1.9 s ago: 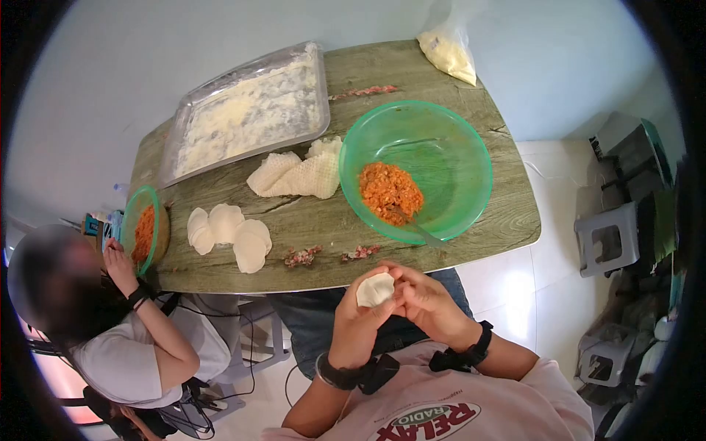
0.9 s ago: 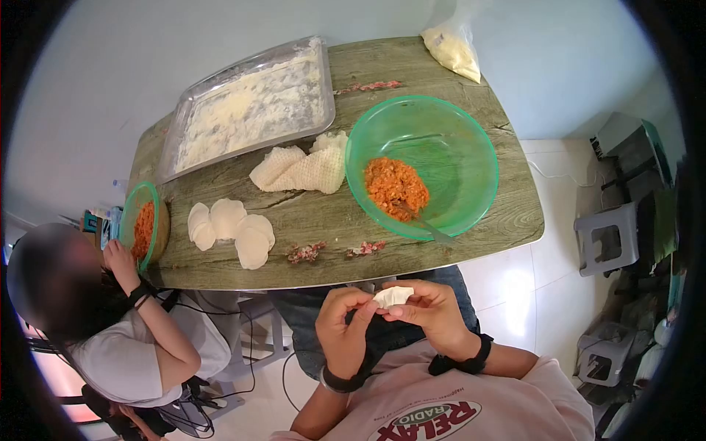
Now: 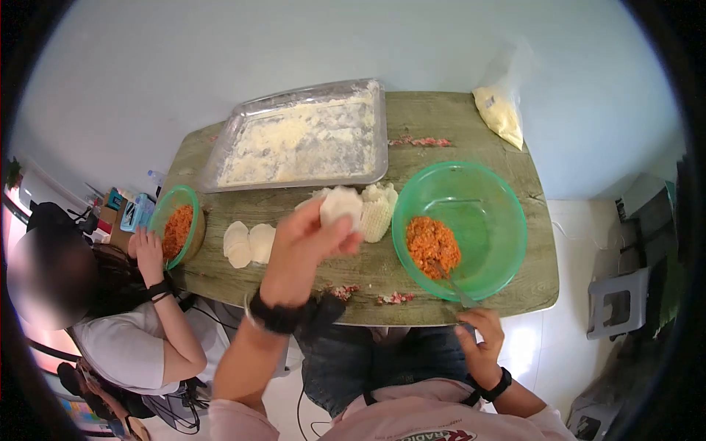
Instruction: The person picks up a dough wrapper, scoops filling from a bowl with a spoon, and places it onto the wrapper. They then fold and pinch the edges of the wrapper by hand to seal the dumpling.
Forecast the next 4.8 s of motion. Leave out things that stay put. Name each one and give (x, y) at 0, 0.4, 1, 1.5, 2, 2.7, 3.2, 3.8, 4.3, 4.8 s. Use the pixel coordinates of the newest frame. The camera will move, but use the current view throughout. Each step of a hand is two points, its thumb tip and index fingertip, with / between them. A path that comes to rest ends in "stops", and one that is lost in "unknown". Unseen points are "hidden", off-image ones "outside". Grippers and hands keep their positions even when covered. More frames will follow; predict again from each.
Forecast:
white dumpling: (341, 207) (362, 146) (365, 155) (367, 163) stops
round dough wrapper: (291, 271) (291, 271) (291, 271) (291, 271) (291, 271) (290, 271) (320, 295) (363, 337) (390, 331) (399, 330)
metal spoon: (453, 286) (453, 286) (453, 286) (453, 286) (453, 286) (453, 286) (453, 286) (445, 275) (455, 263) (463, 273)
left hand: (346, 219)/(350, 201) (367, 149)/(357, 150) (371, 166)/(356, 165) (313, 226)/(312, 215) (286, 281)/(276, 259) (285, 278)/(276, 273) (303, 299)/(310, 284) (332, 319)/(350, 318) (374, 327)/(383, 314) (381, 325)/(394, 312)
right hand: (460, 329)/(463, 319) (482, 302)/(486, 295) (481, 304)/(485, 296) (480, 303)/(485, 297) (484, 300)/(486, 293) (482, 299)/(486, 295) (492, 304)/(505, 292) (459, 302)/(456, 285) (467, 278)/(467, 270) (487, 269)/(483, 276)

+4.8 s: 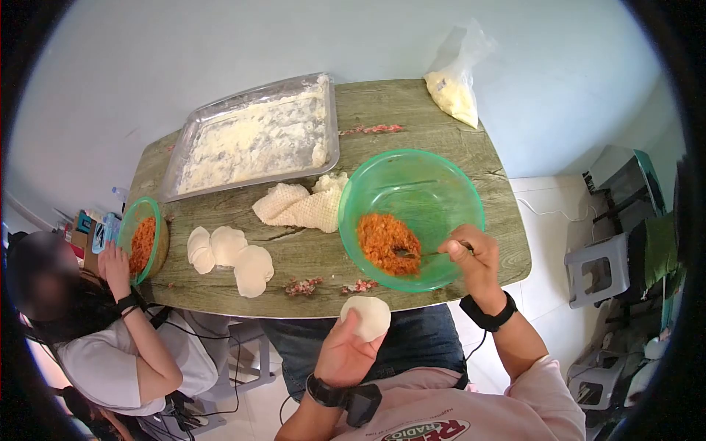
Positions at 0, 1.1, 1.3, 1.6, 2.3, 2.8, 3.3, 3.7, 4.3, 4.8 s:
round dough wrapper: (366, 318) (391, 291) (396, 285) (385, 283) (389, 295) (387, 300) (382, 299) (379, 309) (395, 322) (403, 316)
metal spoon: (425, 252) (447, 251) (430, 277) (420, 302) (432, 302) (425, 306) (434, 299) (414, 283) stops
left hand: (347, 313)/(358, 300) (360, 285)/(388, 271) (357, 279)/(390, 263) (343, 273)/(384, 259) (355, 293)/(386, 273) (356, 298)/(382, 277) (387, 327)/(383, 277) (388, 329)/(373, 288) (407, 335)/(391, 299) (402, 336)/(388, 297)
right hand: (447, 244)/(445, 252) (494, 233)/(480, 248) (474, 295)/(466, 290) (442, 339)/(439, 325) (479, 308)/(468, 302) (459, 337)/(461, 318) (472, 339)/(475, 322) (428, 310)/(424, 293) (410, 346)/(415, 304) (414, 337)/(415, 296)

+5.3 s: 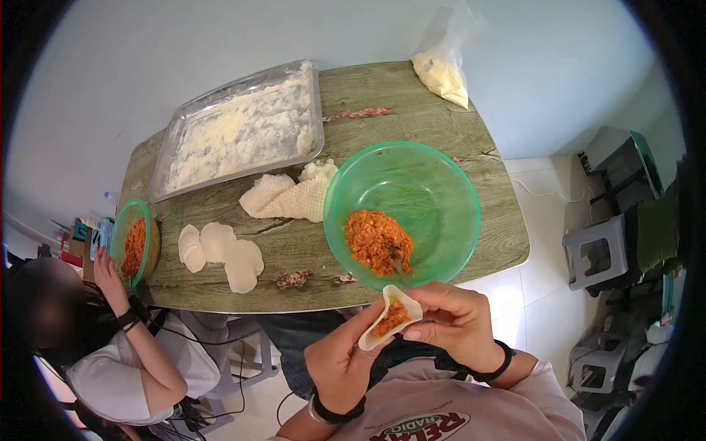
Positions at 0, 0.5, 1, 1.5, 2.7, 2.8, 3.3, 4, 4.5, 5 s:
round dough wrapper: (390, 318) (393, 318) (392, 323) (392, 325) (383, 323) (384, 322) (390, 323) (400, 324) stops
left hand: (385, 337)/(367, 298) (389, 339)/(369, 320) (389, 337)/(375, 302) (382, 335)/(379, 312) (379, 331)/(374, 311) (382, 332)/(375, 312) (390, 336)/(383, 313) (393, 337)/(385, 319) (392, 335)/(384, 326) (401, 339)/(384, 329)
right hand: (410, 334)/(402, 292) (403, 342)/(398, 293) (400, 339)/(399, 304) (403, 333)/(403, 309) (410, 327)/(414, 308) (408, 328)/(414, 312) (410, 332)/(411, 312) (411, 336)/(415, 319) (406, 337)/(403, 320) (412, 333)/(411, 320)

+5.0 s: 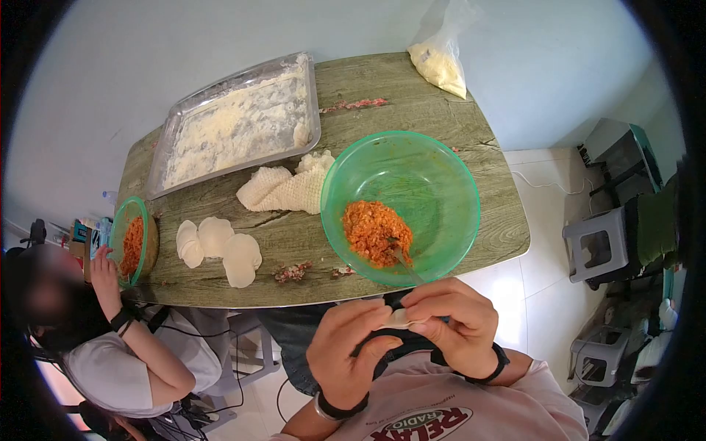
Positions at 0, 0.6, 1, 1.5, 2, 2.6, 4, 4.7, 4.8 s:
round dough wrapper: (397, 319) (397, 322) (394, 324) (397, 326) (403, 327) (403, 332) (401, 326) (385, 342) (381, 343)
left hand: (401, 332)/(383, 321) (386, 333)/(377, 323) (387, 329)/(372, 328) (394, 335)/(385, 323) (397, 337)/(385, 326) (398, 339)/(389, 330) (407, 345)/(381, 309) (375, 340)/(388, 290) (369, 336)/(384, 290)
right hand: (412, 325)/(411, 312) (409, 329)/(409, 316) (408, 330)/(407, 319) (407, 337)/(404, 321) (401, 337)/(395, 304) (398, 338)/(392, 308) (396, 338)/(395, 295) (397, 340)/(387, 330) (395, 337)/(386, 327)

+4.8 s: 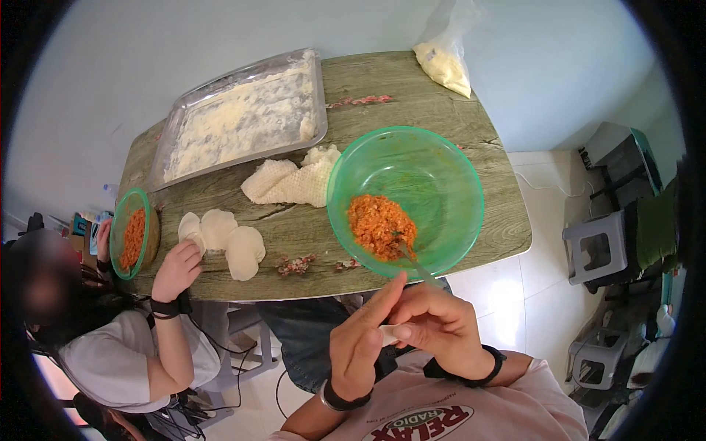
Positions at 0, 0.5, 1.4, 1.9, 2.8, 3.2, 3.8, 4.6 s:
round dough wrapper: (388, 334) (353, 320) (387, 332) (389, 341) (384, 330) (401, 327) (396, 318) (302, 232)
left hand: (377, 326)/(391, 281) (310, 307)/(361, 293) (361, 316)/(398, 306) (364, 315)/(402, 316) (408, 334)/(395, 301) (419, 346)/(406, 308) (398, 328)/(383, 327) (286, 225)/(280, 221)
right hand: (402, 328)/(393, 318) (403, 344)/(394, 285) (388, 312)/(361, 315) (384, 318)/(363, 315) (415, 285)/(360, 290) (428, 272)/(358, 289) (446, 278)/(369, 283) (409, 318)/(377, 315)

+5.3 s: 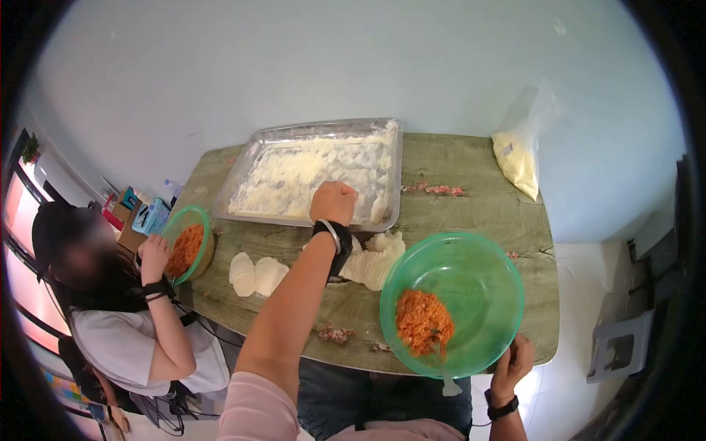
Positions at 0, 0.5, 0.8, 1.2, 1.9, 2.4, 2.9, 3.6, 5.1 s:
round dough wrapper: (360, 238) (361, 207) stops
round dough wrapper: (293, 306) (293, 306) (293, 306) (293, 306) (293, 306) (293, 306) (294, 304) (293, 306) (346, 357)
left hand: (355, 193)/(352, 196) (361, 214)/(352, 204) (363, 217)/(353, 208) (342, 228)/(338, 210) (289, 327)/(272, 314) (290, 321)/(289, 302) (297, 323)/(299, 307) (293, 319)/(290, 314) (330, 356)/(324, 347)

